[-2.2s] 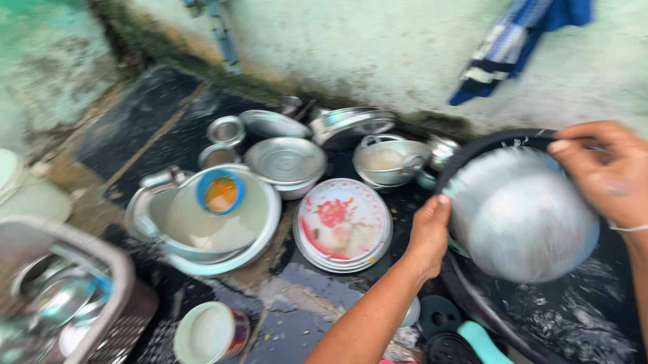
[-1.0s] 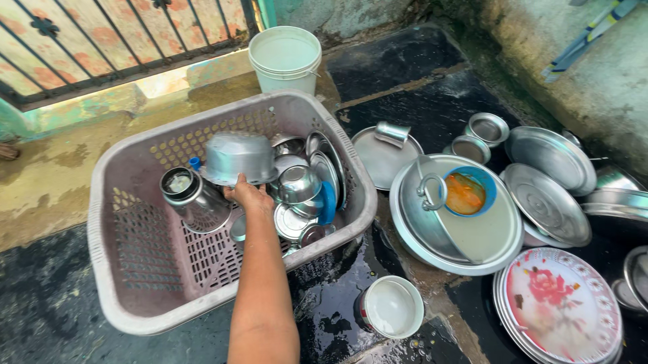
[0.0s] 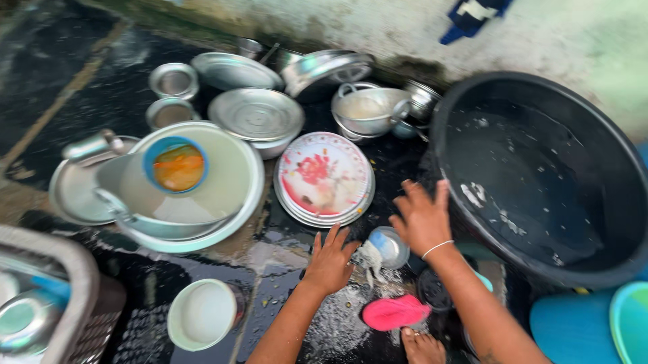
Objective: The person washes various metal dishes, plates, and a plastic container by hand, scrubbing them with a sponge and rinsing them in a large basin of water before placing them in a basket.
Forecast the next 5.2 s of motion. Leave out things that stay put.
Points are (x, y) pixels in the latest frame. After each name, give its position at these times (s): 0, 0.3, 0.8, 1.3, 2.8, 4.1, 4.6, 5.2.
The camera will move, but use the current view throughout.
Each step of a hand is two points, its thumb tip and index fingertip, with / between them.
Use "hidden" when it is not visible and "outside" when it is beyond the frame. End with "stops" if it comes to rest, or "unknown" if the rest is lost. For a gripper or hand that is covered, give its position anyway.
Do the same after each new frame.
shallow black steel-lined container: (435, 291) (435, 291) (417, 256) (322, 209) (326, 214) (323, 153) (313, 206) (318, 201)
round black lid: (435, 288) (435, 288) (418, 250) (314, 204) (316, 210) (235, 229) (237, 238) (238, 238)
left hand: (350, 268)/(356, 242) (352, 275)/(354, 248) (378, 251)/(370, 229) (331, 238)/(315, 207) (312, 219)/(311, 215) (217, 243)/(228, 244) (220, 254)/(229, 252) (377, 276)/(377, 268)
right hand: (396, 220)/(402, 202) (410, 259)/(417, 238) (395, 261)/(409, 246) (339, 203)/(321, 206) (323, 217)/(333, 201) (322, 165)/(328, 146) (326, 199)/(321, 195) (334, 192)/(337, 185)

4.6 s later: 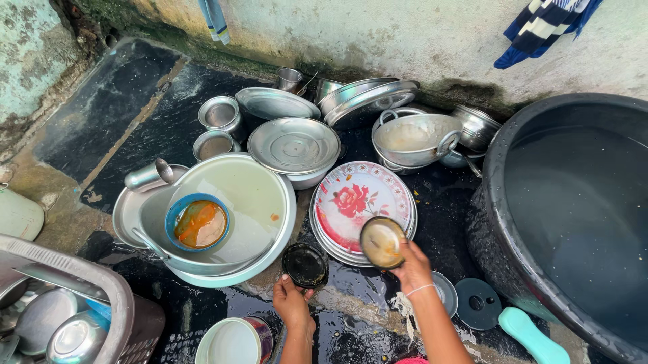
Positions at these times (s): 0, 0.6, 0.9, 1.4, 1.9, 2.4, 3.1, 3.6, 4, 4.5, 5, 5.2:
shallow black steel-lined container: (384, 243) (389, 237) (379, 226) stops
tall black steel-lined container: hidden hidden hidden outside (373, 295) (367, 295) (348, 295) (352, 289) (306, 224) (254, 214) (255, 211) (241, 215)
round black lid: hidden hidden hidden hidden (376, 287) (376, 288) (425, 245) (439, 240) stops
left hand: (285, 275)/(293, 275) (451, 340)/(452, 330) outside/(497, 360) outside/(486, 340) (357, 281)/(355, 267) (375, 327)/(360, 270) (352, 327)/(321, 280) (343, 343)/(287, 293) (342, 348)/(292, 292) stops
right hand: (399, 238)/(394, 232) (409, 231)/(413, 224) (418, 245)/(418, 225) (430, 255)/(425, 232) (387, 341)/(366, 259) (372, 324)/(380, 256) (404, 274)/(424, 222) (364, 323)/(369, 302) (311, 259)/(327, 238) (234, 210)/(269, 203) (259, 226)/(268, 215) (260, 200)/(260, 211)

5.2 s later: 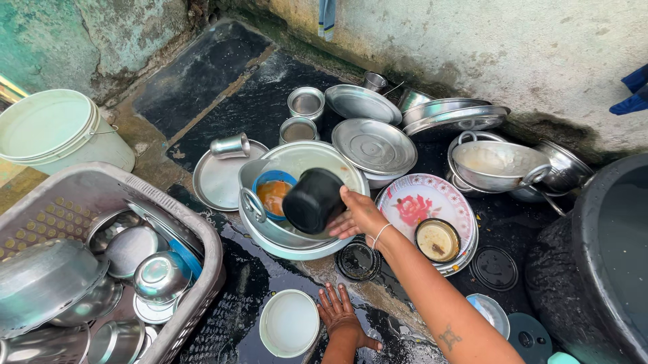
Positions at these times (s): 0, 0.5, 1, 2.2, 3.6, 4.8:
tall black steel-lined container: (314, 200) (328, 183) (322, 199) (354, 215) (385, 306) (385, 306)
white scrubbing rag: (457, 326) (457, 326) (457, 326) (457, 326) (456, 331) (480, 332)
right hand: (342, 189)/(335, 200) (364, 169)/(341, 190) (329, 222)/(344, 211) (375, 213)/(379, 212) (461, 338)/(466, 323) (463, 331)/(473, 329)

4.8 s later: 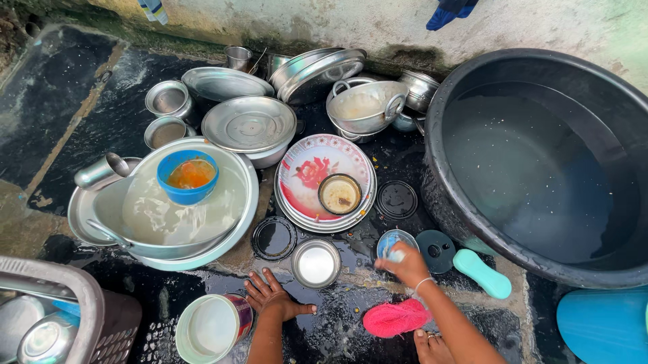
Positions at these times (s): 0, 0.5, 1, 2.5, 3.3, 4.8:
tall black steel-lined container: (316, 264) (316, 264) (315, 253) (305, 227) (297, 215) (298, 250)
white scrubbing rag: (395, 256) (394, 231) (400, 228) (288, 226) (276, 232) hidden
left hand: (316, 310)/(261, 270) (299, 307)/(263, 269) (328, 277)/(325, 276) (250, 218)/(298, 214) (231, 209)/(255, 204) (283, 218)/(306, 225)
right hand: (382, 261)/(390, 256) (409, 214)/(389, 217) (420, 203)/(388, 214) (278, 252)/(280, 232) (266, 269)/(258, 236) (285, 234)/(289, 204)

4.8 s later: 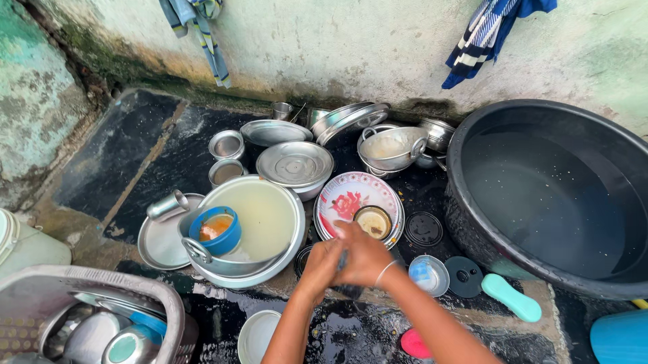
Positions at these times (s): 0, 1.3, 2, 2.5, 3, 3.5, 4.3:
tall black steel-lined container: (344, 271) (365, 256) (355, 263) (366, 282) (366, 291) (353, 259) (353, 239)
white scrubbing rag: hidden hidden hidden hidden (358, 249) (388, 257) (422, 267)
left hand: (338, 237)/(353, 246) (354, 235)/(363, 237) (330, 230)/(352, 242) (338, 234)/(344, 265) (344, 237)/(351, 265) (301, 236)/(324, 243) (322, 229)/(340, 225)
right hand: (338, 252)/(338, 228) (370, 220)/(363, 221) (348, 255)/(342, 230) (359, 234)/(353, 216) (358, 244)/(357, 242) (390, 236)/(377, 237) (417, 258)/(420, 260)

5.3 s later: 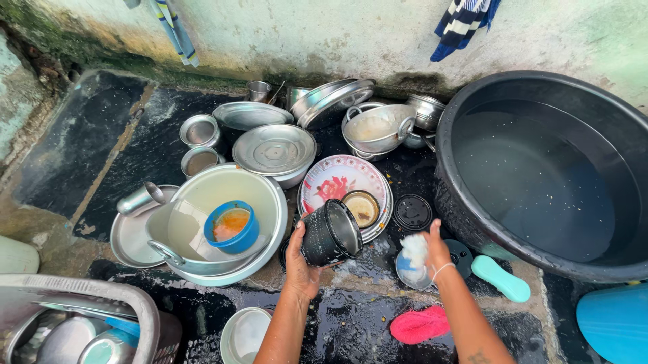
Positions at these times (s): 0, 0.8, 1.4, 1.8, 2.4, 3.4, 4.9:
tall black steel-lined container: (330, 234) (336, 242) (338, 249) (339, 248) (339, 243) (330, 237) (334, 233)
white scrubbing rag: (414, 250) hidden hidden hidden hidden (334, 233) hidden
left hand: (298, 224)/(314, 215) (308, 232)/(322, 227) (312, 234)/(326, 231) (310, 234)/(330, 233) (306, 225)/(328, 222) (292, 224)/(321, 218) (310, 227)/(323, 226)
right hand: (437, 220)/(411, 233) (316, 259)/(319, 257) (324, 280)/(330, 268) (328, 275)/(334, 270) (321, 268)/(324, 258) (318, 291)/(323, 231) (329, 264)/(329, 255)

